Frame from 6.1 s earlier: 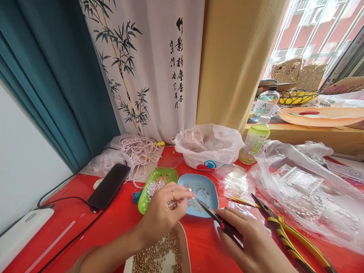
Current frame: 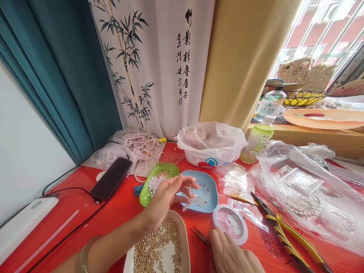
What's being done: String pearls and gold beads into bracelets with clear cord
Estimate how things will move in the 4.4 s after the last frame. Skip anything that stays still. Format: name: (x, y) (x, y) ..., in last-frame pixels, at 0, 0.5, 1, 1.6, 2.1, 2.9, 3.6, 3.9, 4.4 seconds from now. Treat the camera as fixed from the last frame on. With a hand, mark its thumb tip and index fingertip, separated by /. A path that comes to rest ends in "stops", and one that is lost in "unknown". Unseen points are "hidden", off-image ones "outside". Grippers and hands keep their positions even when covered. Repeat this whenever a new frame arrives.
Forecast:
pearl and gold bead bracelet: (188, 199) (210, 221) (236, 197) (234, 191) (233, 188) (240, 196) (249, 195) (242, 211) (245, 226)
small clear plastic pouch: hidden hidden hidden hidden (196, 245) (192, 213) (204, 223) (210, 222) (211, 228)
left hand: (182, 175)/(195, 181) (195, 194)/(213, 203) (214, 226)/(220, 226) (217, 238)/(221, 246) (215, 235)/(220, 244) (198, 197)/(199, 197) (206, 217)/(199, 221) (208, 223)/(201, 223) (210, 237)/(218, 217)

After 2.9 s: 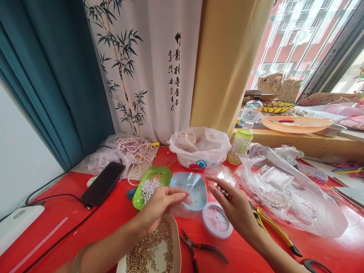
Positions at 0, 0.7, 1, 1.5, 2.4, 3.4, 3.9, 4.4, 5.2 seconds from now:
pearl and gold bead bracelet: (223, 191) (229, 188) (224, 203) (224, 213) (222, 218) (216, 223) (215, 216) (210, 219) (201, 218)
small clear plastic pouch: (182, 209) (193, 217) (198, 216) (197, 219) (204, 245) (210, 246) (204, 231) (205, 228) (200, 221)
left hand: (187, 194)/(188, 195) (194, 212)/(188, 216) (196, 216)/(191, 218) (197, 226)/(205, 210) (201, 234)/(198, 237) (206, 250)/(207, 243) (202, 229)/(204, 226) (202, 231)/(205, 216) (204, 225)/(208, 211)
right hand: (211, 187)/(205, 179) (213, 186)/(211, 192) (207, 201)/(205, 199) (207, 212)/(202, 218) (215, 205)/(204, 218) (206, 209)/(189, 191) (212, 203)/(199, 192) (215, 204)/(200, 196) (205, 219)/(191, 207)

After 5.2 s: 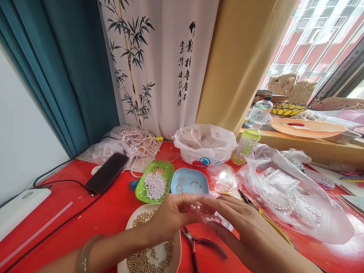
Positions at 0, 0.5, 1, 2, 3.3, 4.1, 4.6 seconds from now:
pearl and gold bead bracelet: (206, 214) (206, 216) (198, 224) (201, 241) (200, 241) (227, 255) outside
small clear plastic pouch: (205, 216) (206, 213) (198, 221) (202, 236) (201, 236) (226, 254) outside
left hand: (209, 220)/(213, 208) (201, 202)/(206, 194) (205, 206)/(218, 208) (200, 202)/(208, 210) (203, 205)/(210, 214) outside/(229, 249) outside
right hand: (211, 214)/(197, 201) (222, 196)/(213, 188) (207, 207)/(202, 203) (220, 119)/(217, 121) (234, 139)/(226, 137) (251, 270)/(240, 271) outside

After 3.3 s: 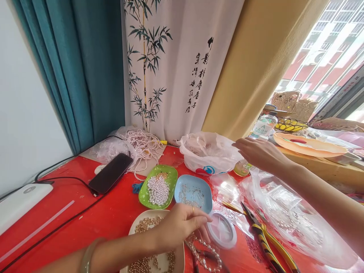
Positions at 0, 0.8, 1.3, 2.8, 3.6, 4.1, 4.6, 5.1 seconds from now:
pearl and gold bead bracelet: (205, 254) (232, 271) outside stops
small clear plastic pouch: (206, 249) (231, 271) outside stops
left hand: (212, 218)/(217, 227) outside/(237, 266) outside outside outside outside outside outside
right hand: (242, 152)/(233, 149) outside outside outside unknown

